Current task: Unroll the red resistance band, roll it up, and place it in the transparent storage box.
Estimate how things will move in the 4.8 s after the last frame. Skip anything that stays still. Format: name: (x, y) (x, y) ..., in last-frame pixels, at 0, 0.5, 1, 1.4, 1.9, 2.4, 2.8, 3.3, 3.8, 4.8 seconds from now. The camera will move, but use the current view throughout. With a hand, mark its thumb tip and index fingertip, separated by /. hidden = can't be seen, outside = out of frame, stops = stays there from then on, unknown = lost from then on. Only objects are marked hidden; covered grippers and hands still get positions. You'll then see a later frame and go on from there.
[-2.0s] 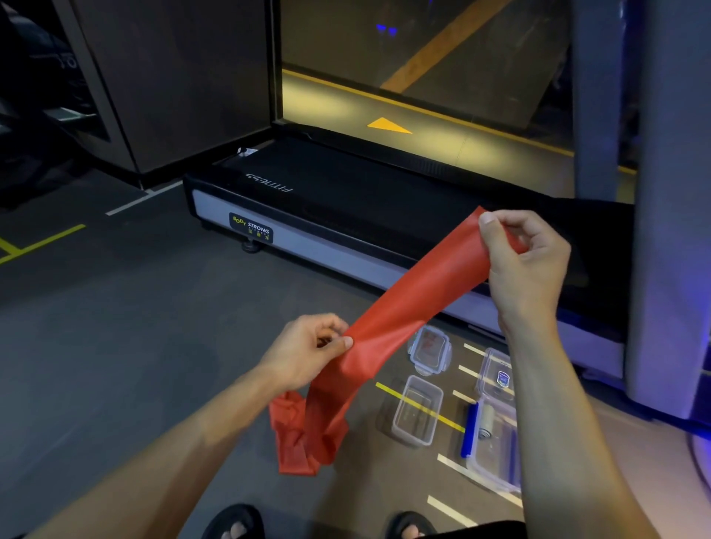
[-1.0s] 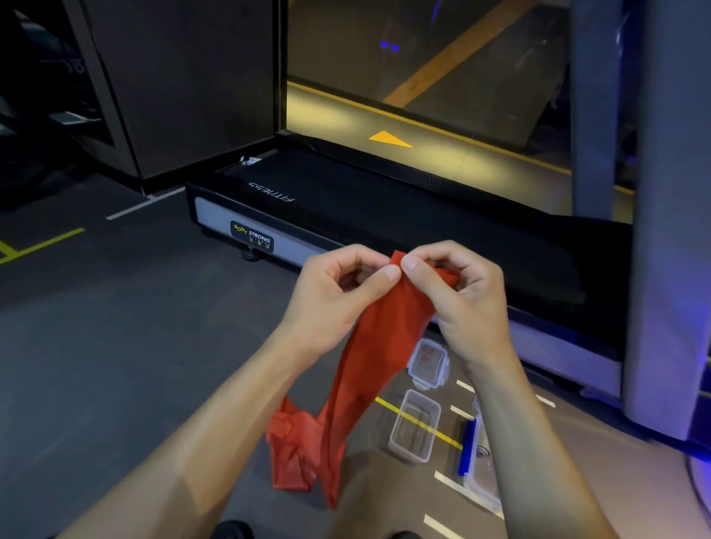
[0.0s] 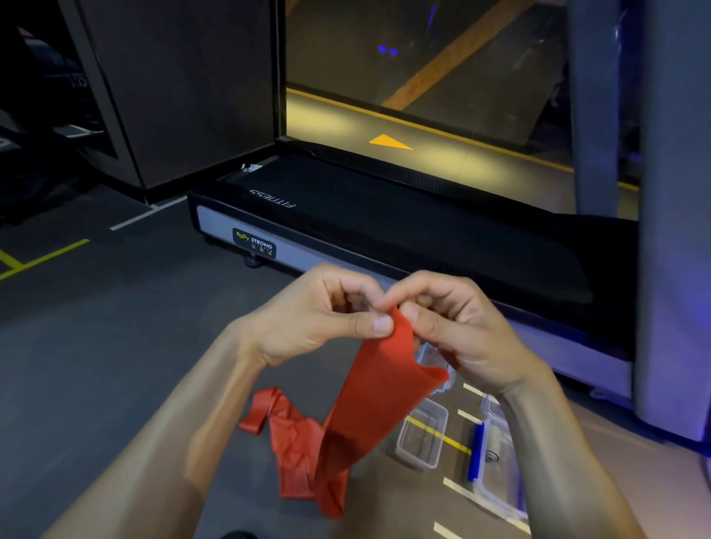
red resistance band: (361, 411) (370, 401) (383, 395) (395, 380) (361, 394) (334, 413) (328, 407) (312, 408) (335, 397) (330, 385)
left hand: (396, 321)/(391, 323) (387, 336)/(396, 327) (390, 387)/(387, 377) (388, 387)/(383, 385) (367, 372)/(367, 371) (361, 386)/(361, 388) (359, 364)/(354, 369) (362, 357)/(356, 362) (351, 360)/(351, 365) (354, 352)/(353, 356)
right hand: (401, 305)/(379, 300) (400, 292)/(396, 300) (441, 261)/(431, 264) (453, 250)/(444, 252) (483, 265)/(479, 270) (416, 319)/(415, 321) (363, 351)/(359, 357) (371, 348)/(372, 356) (410, 325)/(407, 330) (439, 334)/(435, 340)

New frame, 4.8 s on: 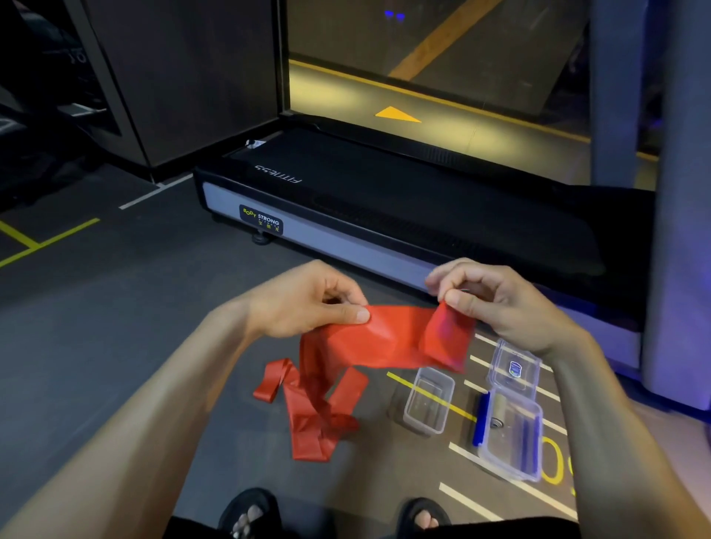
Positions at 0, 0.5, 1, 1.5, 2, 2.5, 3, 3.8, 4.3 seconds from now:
red resistance band: (339, 347) (328, 336) (321, 369) (320, 369) (342, 357) (342, 355) (339, 356) (319, 354) (318, 359)
left hand: (362, 315)/(361, 320) (334, 312)/(325, 320) (344, 322)/(347, 330) (359, 312)/(345, 323) (358, 323)/(357, 319) (366, 323)/(362, 323) (364, 327)/(363, 326) (352, 310)/(354, 316) (353, 308)/(343, 314)
right hand: (446, 297)/(442, 304) (479, 228)/(470, 229) (357, 317)/(354, 321) (361, 315)/(358, 319) (410, 282)/(409, 289) (416, 284)/(414, 288) (416, 296)/(414, 302) (361, 303)/(360, 309) (352, 287)/(347, 291)

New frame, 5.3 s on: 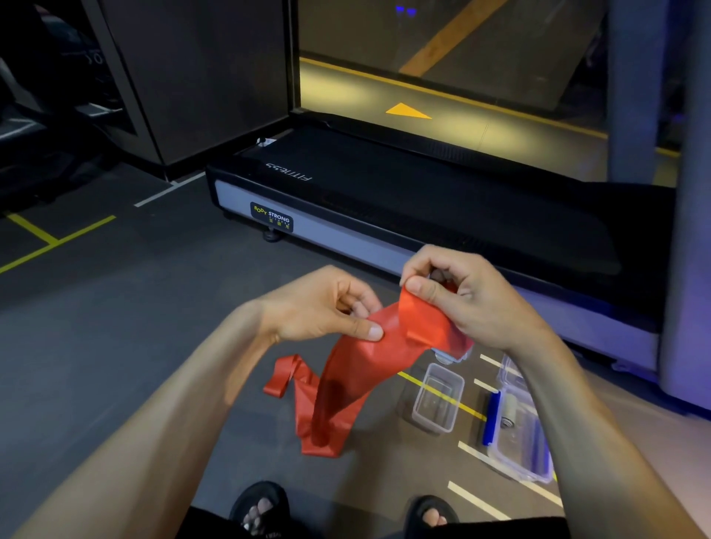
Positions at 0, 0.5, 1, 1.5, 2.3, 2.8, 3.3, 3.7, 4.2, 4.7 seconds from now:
red resistance band: (355, 365) (353, 344) (341, 352) (352, 353) (354, 329) (343, 355) (339, 348) (362, 334) (362, 330) (350, 359)
left hand: (376, 337)/(381, 327) (380, 312)/(382, 309) (368, 318)/(356, 321) (373, 328)/(375, 323) (372, 305)/(374, 307) (363, 316)/(360, 318) (363, 311)/(356, 317) (370, 318)/(360, 322) (365, 314)/(364, 314) (372, 333)/(368, 333)
right hand: (406, 283)/(405, 290) (407, 291)/(404, 298) (374, 298)/(372, 303) (390, 285)/(388, 289) (420, 282)/(421, 287) (390, 300)/(388, 304) (368, 297)/(369, 306) (410, 268)/(408, 276) (417, 274)/(418, 281) (382, 302)/(378, 308)

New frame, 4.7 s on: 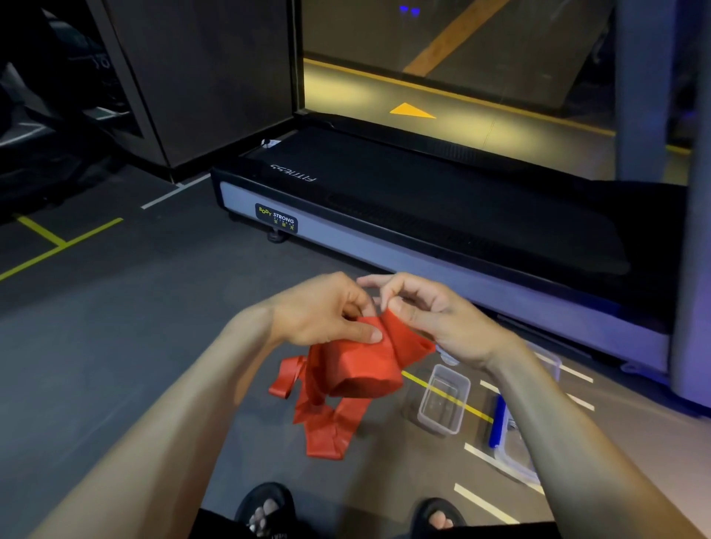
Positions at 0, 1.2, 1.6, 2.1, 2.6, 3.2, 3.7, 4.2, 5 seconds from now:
red resistance band: (355, 361) (370, 316) (365, 343) (354, 344) (364, 318) (352, 336) (361, 332) (377, 313) (343, 352)
left hand: (377, 335)/(374, 335) (366, 298)/(361, 302) (371, 315)/(368, 320) (361, 317)/(356, 321) (363, 300)/(362, 305) (372, 305)/(363, 315) (368, 308)/(361, 311) (367, 297)/(369, 296) (358, 311)/(342, 318)
right hand: (388, 303)/(384, 310) (423, 267)/(420, 275) (402, 292)/(398, 297) (370, 292)/(370, 297) (412, 271)/(413, 277) (382, 277)/(379, 281) (378, 277)/(381, 284) (417, 266)/(419, 273) (359, 293)/(359, 300)

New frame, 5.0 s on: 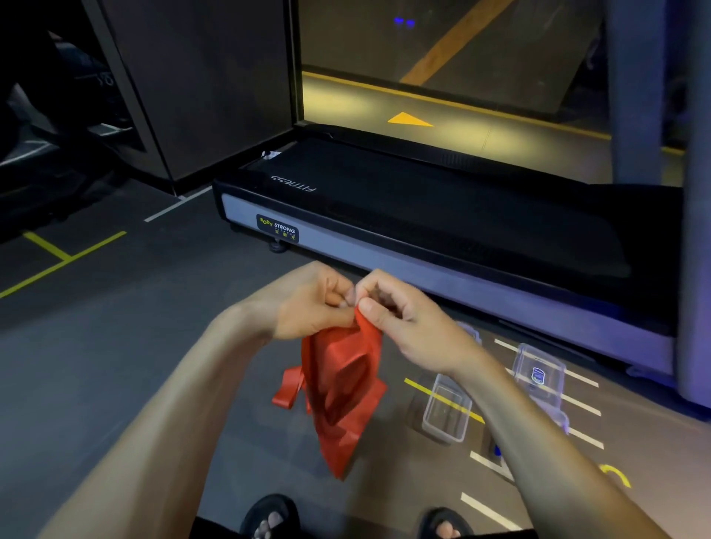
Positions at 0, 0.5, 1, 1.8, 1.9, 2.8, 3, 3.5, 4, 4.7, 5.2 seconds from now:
red resistance band: (344, 361) (379, 319) (383, 318) (340, 367) (342, 368) (375, 322) (378, 316) (377, 318) (339, 363) (378, 285) (369, 305)
left hand: (358, 320)/(343, 327) (361, 318)/(359, 315) (365, 307)/(364, 310) (345, 321)/(329, 330) (348, 321)/(328, 331) (355, 310)/(350, 311) (358, 310)/(350, 308) (362, 308)/(354, 309) (357, 322)/(344, 323) (353, 283)/(350, 298) (333, 299)/(340, 301)
right hand: (359, 303)/(359, 309) (412, 266)/(413, 273) (418, 272)/(418, 279) (349, 306)/(349, 312) (347, 306)/(350, 313) (412, 269)/(412, 278) (412, 271)/(412, 280) (410, 275)/(411, 284) (354, 303)/(356, 311) (419, 240)/(419, 248) (415, 261)/(416, 270)

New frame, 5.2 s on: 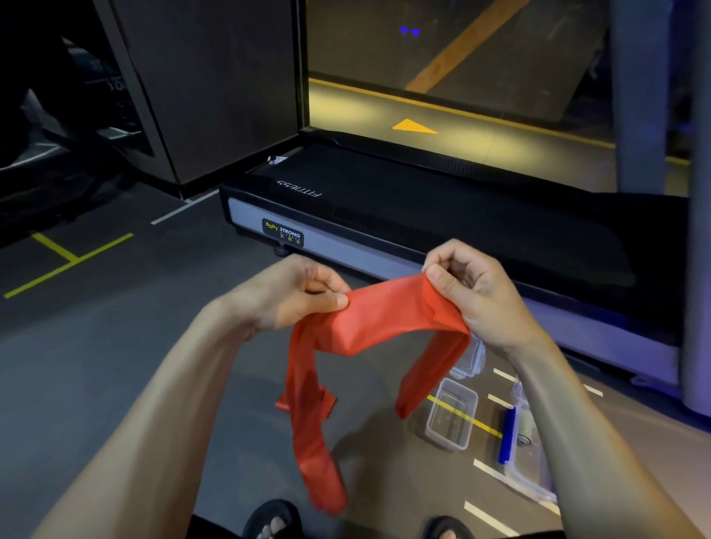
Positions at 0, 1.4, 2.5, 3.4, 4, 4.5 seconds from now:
red resistance band: (378, 311) (376, 323) (378, 319) (381, 325) (356, 363) (383, 325)
left hand: (342, 304)/(349, 306) (352, 315)/(356, 312) (357, 317)/(354, 313) (365, 314)/(363, 312) (367, 326)/(358, 329) (364, 324)/(363, 326)
right hand: (424, 268)/(424, 276) (423, 296)/(425, 305) (413, 290)/(416, 298) (418, 294)/(418, 303) (370, 310)/(371, 319) (417, 279)/(415, 286)

